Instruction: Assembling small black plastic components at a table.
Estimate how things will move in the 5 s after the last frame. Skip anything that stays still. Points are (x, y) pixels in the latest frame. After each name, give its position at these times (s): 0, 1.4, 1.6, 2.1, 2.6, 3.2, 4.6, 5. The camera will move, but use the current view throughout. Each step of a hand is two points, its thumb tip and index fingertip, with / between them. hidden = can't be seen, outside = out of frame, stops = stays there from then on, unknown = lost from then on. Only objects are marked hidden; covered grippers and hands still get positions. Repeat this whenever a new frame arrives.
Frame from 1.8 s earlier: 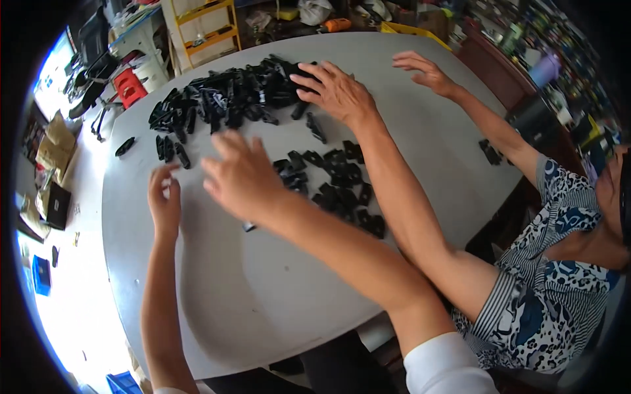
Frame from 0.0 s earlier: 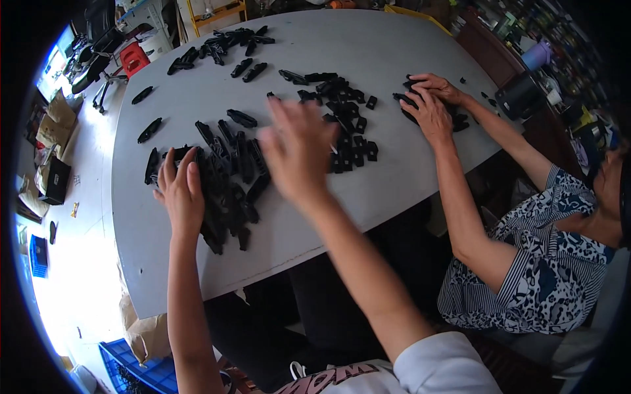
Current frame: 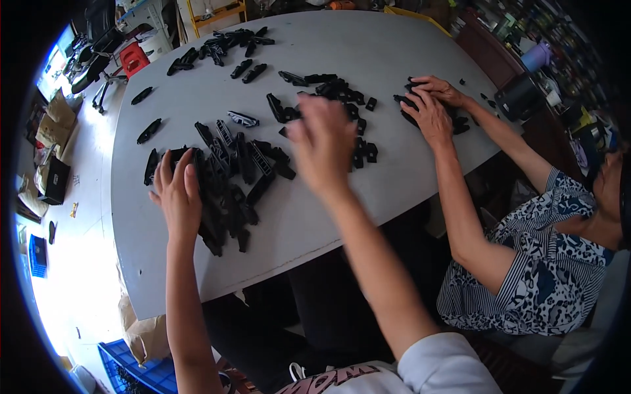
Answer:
long black plastic piece: hidden (242, 230) (238, 223) (250, 254) (263, 268) hidden hidden hidden
long black plastic piece: hidden hidden hidden (258, 216) (258, 216) (261, 213) (265, 212) (270, 230)
small black plastic clip: hidden (325, 201) (332, 201) (301, 235) (279, 262) hidden hidden hidden
small black plastic clip: hidden hidden hidden hidden hidden hidden (305, 203) (318, 218)
left hand: (198, 168)/(193, 151) (246, 232)/(239, 212) (237, 235)/(234, 211) (256, 265)/(245, 243) (261, 275)/(256, 259) (257, 240)/(268, 217) (272, 261)/(272, 238) (258, 235)/(263, 216)
right hand: (287, 123)/(302, 96) (327, 203)/(333, 195) (328, 205)/(330, 195) (298, 243)/(298, 226) (284, 269)/(275, 253) (340, 202)/(338, 186) (305, 215)/(305, 200) (314, 227)/(315, 212)

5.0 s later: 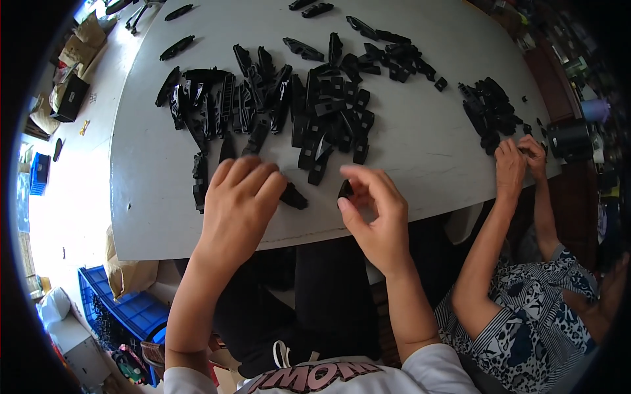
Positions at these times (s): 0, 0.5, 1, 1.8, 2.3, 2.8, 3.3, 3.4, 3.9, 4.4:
long black plastic piece: (285, 191) (296, 216) (280, 248) hidden hidden hidden hidden hidden hidden hidden
long black plastic piece: (257, 138) (257, 138) (257, 138) (272, 214) hidden hidden hidden hidden hidden hidden
long black plastic piece: (227, 150) (227, 150) (227, 150) (227, 150) (227, 150) (257, 205) (261, 215) (262, 217) (261, 242) (261, 242)
long black plastic piece: (200, 181) (200, 181) (200, 181) (200, 181) (200, 181) (200, 181) (200, 181) (200, 181) (204, 195) (253, 208)
small black plastic clip: (346, 190) (323, 215) (297, 246) hidden hidden hidden hidden hidden hidden hidden
small black plastic clip: hidden hidden hidden (323, 182) (326, 181) (295, 203) (289, 216) (288, 218) hidden hidden
small black plastic clip: hidden hidden hidden (319, 162) (319, 162) (319, 162) (319, 162) (319, 162) (312, 172) (286, 206)
left hand: (269, 194)/(281, 172) (274, 233)/(281, 217) (265, 243)/(265, 222) (256, 229)/(258, 209) (236, 219)/(233, 203) (265, 212)/(261, 182) (254, 226)/(257, 203) (257, 230)/(262, 206) (206, 200)/(202, 181) (250, 220)/(251, 200)
right hand: (339, 199)/(345, 182) (331, 224)/(331, 205) (310, 210)/(319, 195) (305, 225)/(300, 200) (319, 205)/(319, 185) (294, 214)/(296, 187) (303, 226)/(296, 201) (295, 233)/(289, 210) (313, 183)/(315, 150) (292, 213)/(284, 193)

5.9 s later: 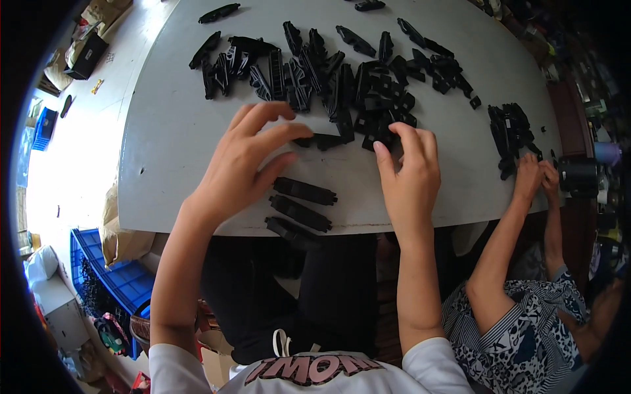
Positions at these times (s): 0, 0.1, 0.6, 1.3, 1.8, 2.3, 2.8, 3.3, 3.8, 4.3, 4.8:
long black plastic piece: (319, 141) (313, 148) (320, 151) (319, 176) (315, 198) stops
long black plastic piece: hidden hidden (262, 87) (262, 87) (265, 103) (313, 160) (306, 175) (301, 205) stops
long black plastic piece: hidden hidden hidden hidden (278, 77) (278, 77) (278, 77) (262, 117) (304, 147) (330, 205) (330, 205)
long black plastic piece: hidden hidden hidden hidden hidden hidden hidden hidden (289, 90) (289, 90) (304, 153)
small black plastic clip: hidden (390, 148) (354, 151) (338, 181) hidden hidden hidden hidden hidden hidden hidden
small black plastic clip: hidden hidden hidden (378, 137) (371, 143) (358, 164) hidden hidden hidden hidden hidden
left hand: (291, 160)/(302, 139) (296, 153)/(305, 134) (305, 165)/(316, 145) (301, 180)/(313, 166) (251, 106)/(265, 82) (301, 167)/(309, 144) (295, 169)/(311, 153) (264, 121)/(276, 102) (293, 154)/(301, 134) (281, 111)/(293, 90) (289, 161)/(304, 138)
right hand: (370, 150)/(383, 136) (381, 145)/(392, 134) (352, 165)/(353, 135) (342, 189)/(344, 163) (364, 152)/(373, 133) (357, 172)/(362, 152) (338, 170)/(340, 145) (341, 170)/(338, 145) (334, 160)/(340, 139) (327, 132)/(342, 106) (321, 170)/(324, 147)

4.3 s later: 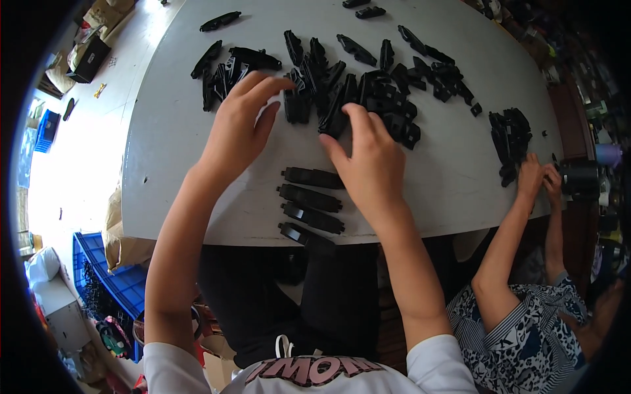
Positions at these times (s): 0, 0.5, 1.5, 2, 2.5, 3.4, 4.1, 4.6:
long black plastic piece: (313, 218) (313, 218) (313, 218) (313, 218) (313, 218) (293, 269) hidden hidden
long black plastic piece: (310, 198) (310, 198) (310, 198) (310, 198) (310, 198) (285, 249) hidden hidden
long black plastic piece: (313, 178) (313, 178) (313, 178) (313, 178) (313, 178) (308, 240) hidden hidden
long black plastic piece: (292, 100) (307, 165) (326, 193) (326, 193) (326, 193) (316, 235) hidden hidden
long black plastic piece: hidden (302, 108) (314, 145) (318, 159) (326, 168) (301, 218) hidden hidden
long black plastic piece: hidden hidden hidden hidden hidden (298, 174) (275, 219) (275, 219)
long black plastic piece: hidden hidden hidden hidden hidden (311, 123) (306, 188) (310, 186)
small black plastic clip: hidden hidden (376, 141) (347, 163) hidden hidden hidden hidden
small black plastic clip: hidden hidden hidden hidden hidden (333, 188) (345, 183) (375, 186)
left hand: (283, 122)/(295, 101) (292, 172)/(307, 150) (295, 145)/(300, 127) (306, 167)/(307, 149) (318, 158)/(319, 141) (294, 132)/(304, 111) (290, 192)/(301, 177) (292, 194)/(298, 176)
right hand: (330, 142)/(345, 117) (324, 181)/(327, 158) (371, 144)/(373, 123) (347, 173)/(347, 152) (358, 154)/(364, 139) (335, 193)/(325, 177) (349, 196)/(344, 174) (374, 198)/(376, 167)

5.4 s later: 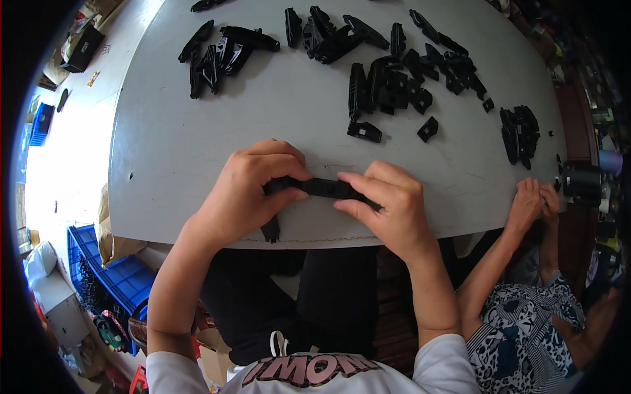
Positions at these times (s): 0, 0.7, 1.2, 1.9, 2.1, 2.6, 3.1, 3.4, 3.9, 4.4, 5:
long black plastic piece: (312, 186) (324, 214) stops
long black plastic piece: (357, 92) (329, 132) (333, 157) (342, 198) stops
long black plastic piece: hidden (375, 87) (375, 87) (351, 107) (341, 140) (336, 162) (353, 172) stops
long black plastic piece: hidden hidden hidden hidden hidden hidden (323, 93) (337, 123) (330, 136) (330, 160) (330, 160)
long black plastic piece: hidden hidden hidden hidden hidden hidden (349, 48) (349, 48) (349, 48) (352, 52) (335, 131)
small black plastic clip: (365, 131) (418, 134) (359, 164) hidden hidden hidden hidden hidden hidden hidden hidden
small black plastic clip: (428, 129) (428, 129) (428, 129) (429, 132) (382, 139) hidden hidden hidden hidden hidden hidden
small black plastic clip: hidden hidden hidden hidden hidden hidden (398, 106) (389, 109) (364, 141) hidden hidden
small black plastic clip: hidden hidden hidden hidden hidden hidden hidden hidden (389, 98) (393, 103) (377, 134)
left hand: (294, 195)/(303, 175) (328, 143)/(336, 119) (310, 165)/(319, 148) (320, 124)/(338, 110) (317, 151)/(330, 132) (323, 154)/(328, 137) (304, 97)/(309, 76) (317, 125)/(335, 106) (315, 145)/(322, 126) (340, 74)/(344, 56) (318, 139)/(329, 118)
right hand: (341, 204)/(341, 175) (405, 142)/(403, 119) (363, 174)/(363, 149) (413, 146)/(413, 125) (379, 148)/(383, 127) (363, 152)/(368, 129) (388, 114)/(400, 99) (378, 121)/(386, 105) (356, 152)/(359, 131) (373, 104)/(388, 100) (373, 143)/(378, 118)

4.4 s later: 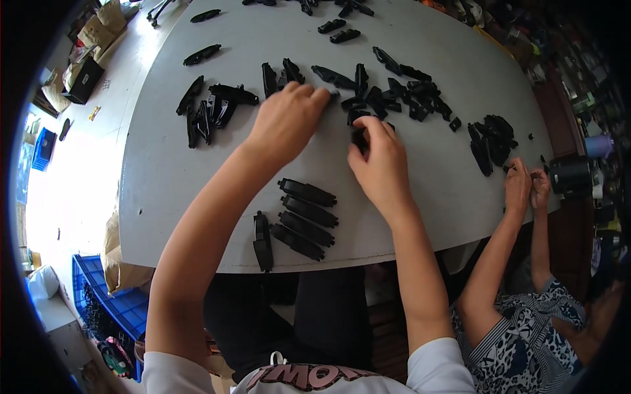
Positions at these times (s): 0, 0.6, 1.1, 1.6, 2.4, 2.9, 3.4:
long black plastic piece: (320, 99) (310, 171) (322, 182) (289, 257) hidden hidden hidden
long black plastic piece: hidden hidden hidden hidden (293, 99) (310, 195) (309, 205)
long black plastic piece: (293, 72) (293, 72) (293, 72) (293, 72) (294, 79) (324, 154) (324, 154)
small black plastic clip: (360, 140) (346, 169) (346, 187) hidden hidden hidden hidden
small black plastic clip: hidden hidden hidden hidden (390, 150) (381, 191) (337, 208)
small black plastic clip: hidden hidden hidden hidden (372, 148) (353, 162) (353, 162)
left hand: (313, 119)/(316, 103) (298, 178)/(305, 160) (296, 186)/(308, 170) (269, 254)/(278, 241) (285, 108)/(301, 99) (303, 195)/(317, 174) (288, 211)/(293, 197)
right hand: (344, 143)/(358, 138) (346, 177)/(348, 155) (348, 197)/(349, 178) (307, 237)/(313, 221) (382, 157)/(390, 141) (370, 198)/(380, 184) (333, 218)/(337, 199)

